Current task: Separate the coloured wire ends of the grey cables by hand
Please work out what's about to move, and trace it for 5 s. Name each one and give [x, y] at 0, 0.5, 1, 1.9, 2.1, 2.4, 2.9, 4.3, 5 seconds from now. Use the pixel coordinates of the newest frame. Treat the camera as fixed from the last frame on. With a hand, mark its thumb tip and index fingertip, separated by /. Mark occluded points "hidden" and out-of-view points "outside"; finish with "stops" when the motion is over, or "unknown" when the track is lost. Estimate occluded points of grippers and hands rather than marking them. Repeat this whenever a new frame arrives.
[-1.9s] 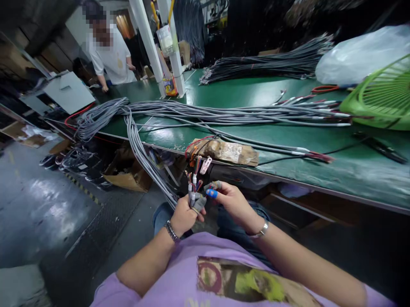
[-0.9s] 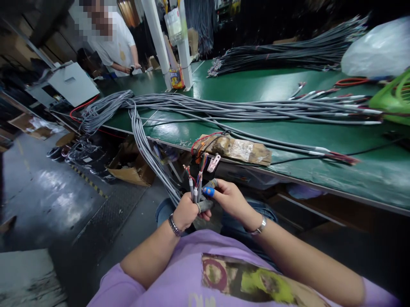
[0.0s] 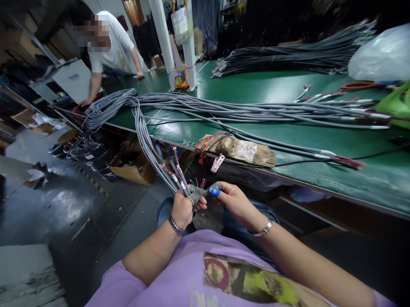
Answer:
left hand: [204, 188]/[200, 196] [207, 189]/[202, 198] [207, 191]/[204, 199] [207, 192]/[201, 200] [211, 196]/[204, 204] [211, 199]/[205, 208] [210, 196]/[204, 205] [210, 196]/[204, 206] [209, 199]/[203, 207]
right hand: [208, 189]/[212, 195] [207, 188]/[208, 190] [212, 185]/[215, 192] [215, 186]/[212, 188] [204, 192]/[205, 191] [213, 180]/[215, 185] [215, 180]/[215, 187] [207, 193]/[210, 195] [208, 196]/[210, 197]

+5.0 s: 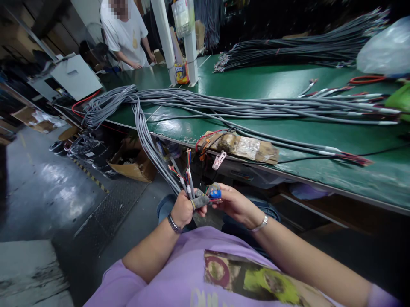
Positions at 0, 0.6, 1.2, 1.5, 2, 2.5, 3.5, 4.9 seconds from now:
left hand: [210, 197]/[204, 205] [210, 196]/[205, 205] [209, 195]/[203, 203] [207, 195]/[200, 202] [212, 198]/[204, 206] [210, 197]/[201, 202] [210, 193]/[202, 200] [215, 184]/[206, 185]
right hand: [209, 193]/[211, 195] [211, 189]/[213, 194] [209, 194]/[212, 196] [219, 180]/[219, 183] [203, 190]/[208, 194] [224, 167]/[222, 178] [219, 177]/[227, 184] [218, 154]/[213, 164]

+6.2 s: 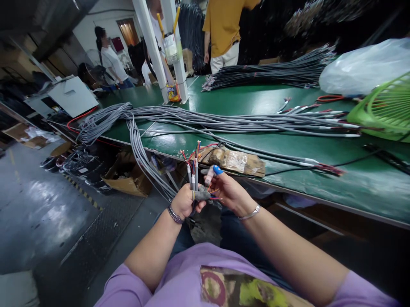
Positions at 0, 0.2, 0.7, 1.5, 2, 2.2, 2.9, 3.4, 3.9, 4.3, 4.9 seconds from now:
left hand: [212, 192]/[205, 196] [212, 196]/[203, 199] [209, 194]/[203, 197] [211, 196]/[203, 202] [212, 193]/[206, 200] [212, 190]/[207, 195] [210, 191]/[207, 196] [207, 189]/[204, 197] [210, 189]/[207, 196] [211, 199]/[207, 208] [205, 197]/[203, 208]
right hand: [213, 166]/[209, 176] [213, 167]/[210, 176] [214, 166]/[208, 175] [213, 169]/[209, 176] [212, 169]/[208, 176] [213, 168]/[209, 176] [216, 165]/[209, 173] [215, 167]/[209, 175] [216, 165]/[209, 174] [208, 195]/[209, 197] [208, 195]/[211, 199]

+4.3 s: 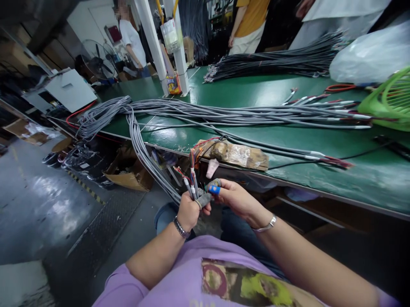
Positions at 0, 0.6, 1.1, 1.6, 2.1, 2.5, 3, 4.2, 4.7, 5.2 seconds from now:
bunch of grey cables with coloured wire ends: [153, 169] [152, 171] [152, 169] [152, 167] [152, 169] [153, 168] [153, 168] [150, 183] [150, 180] [151, 173]
left hand: [212, 194]/[208, 202] [206, 191]/[205, 202] [210, 182]/[207, 190] [212, 182]/[209, 190] [207, 183]/[204, 193] [206, 178]/[205, 188] [208, 181]/[206, 192] [210, 193]/[208, 203] [210, 199]/[209, 208] [203, 195]/[205, 203]
right hand: [209, 189]/[211, 192] [210, 189]/[213, 193] [216, 161]/[214, 171] [218, 157]/[211, 168] [214, 164]/[210, 169] [220, 162]/[212, 172] [221, 158]/[212, 169] [214, 195]/[212, 194] [209, 189]/[211, 195] [204, 194]/[204, 196]

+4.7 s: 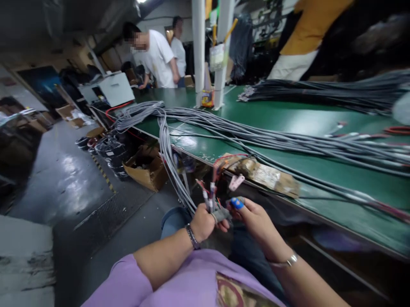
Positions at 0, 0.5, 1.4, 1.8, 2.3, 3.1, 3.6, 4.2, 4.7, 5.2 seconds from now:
bunch of grey cables with coloured wire ends: [174, 177] [177, 171] [176, 171] stops
left hand: [231, 210]/[227, 220] [223, 205]/[222, 214] [223, 204]/[219, 212] [222, 205]/[220, 215] [221, 203]/[218, 212] [220, 201]/[217, 209] [232, 195]/[227, 202] [234, 197]/[229, 205] [230, 195]/[226, 204] [232, 193]/[228, 203]
right hand: [231, 201]/[230, 208] [226, 204]/[224, 206] [225, 201]/[225, 207] [223, 202]/[225, 208] [223, 204]/[225, 208] [231, 205]/[230, 209] [244, 173]/[231, 181] [250, 174]/[235, 182] [242, 178]/[234, 183] [245, 177]/[231, 185]

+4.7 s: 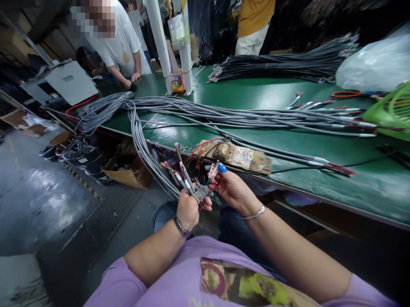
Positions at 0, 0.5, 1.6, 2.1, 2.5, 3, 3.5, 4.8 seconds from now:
bunch of grey cables with coloured wire ends: [152, 167] [152, 167] [152, 167] [152, 167] [160, 185] [161, 191] [161, 190] [151, 172]
left hand: [208, 185]/[207, 194] [210, 182]/[209, 192] [206, 180]/[207, 188] [205, 185]/[205, 195] [217, 214]/[218, 207] [222, 219]/[224, 211] [222, 219]/[223, 214] [209, 200]/[207, 209]
right hand: [218, 164]/[211, 171] [220, 163]/[209, 173] [218, 161]/[211, 168] [221, 172]/[211, 180] [219, 199]/[220, 195] [225, 203]/[225, 197] [226, 204]/[224, 199] [204, 195]/[207, 199]

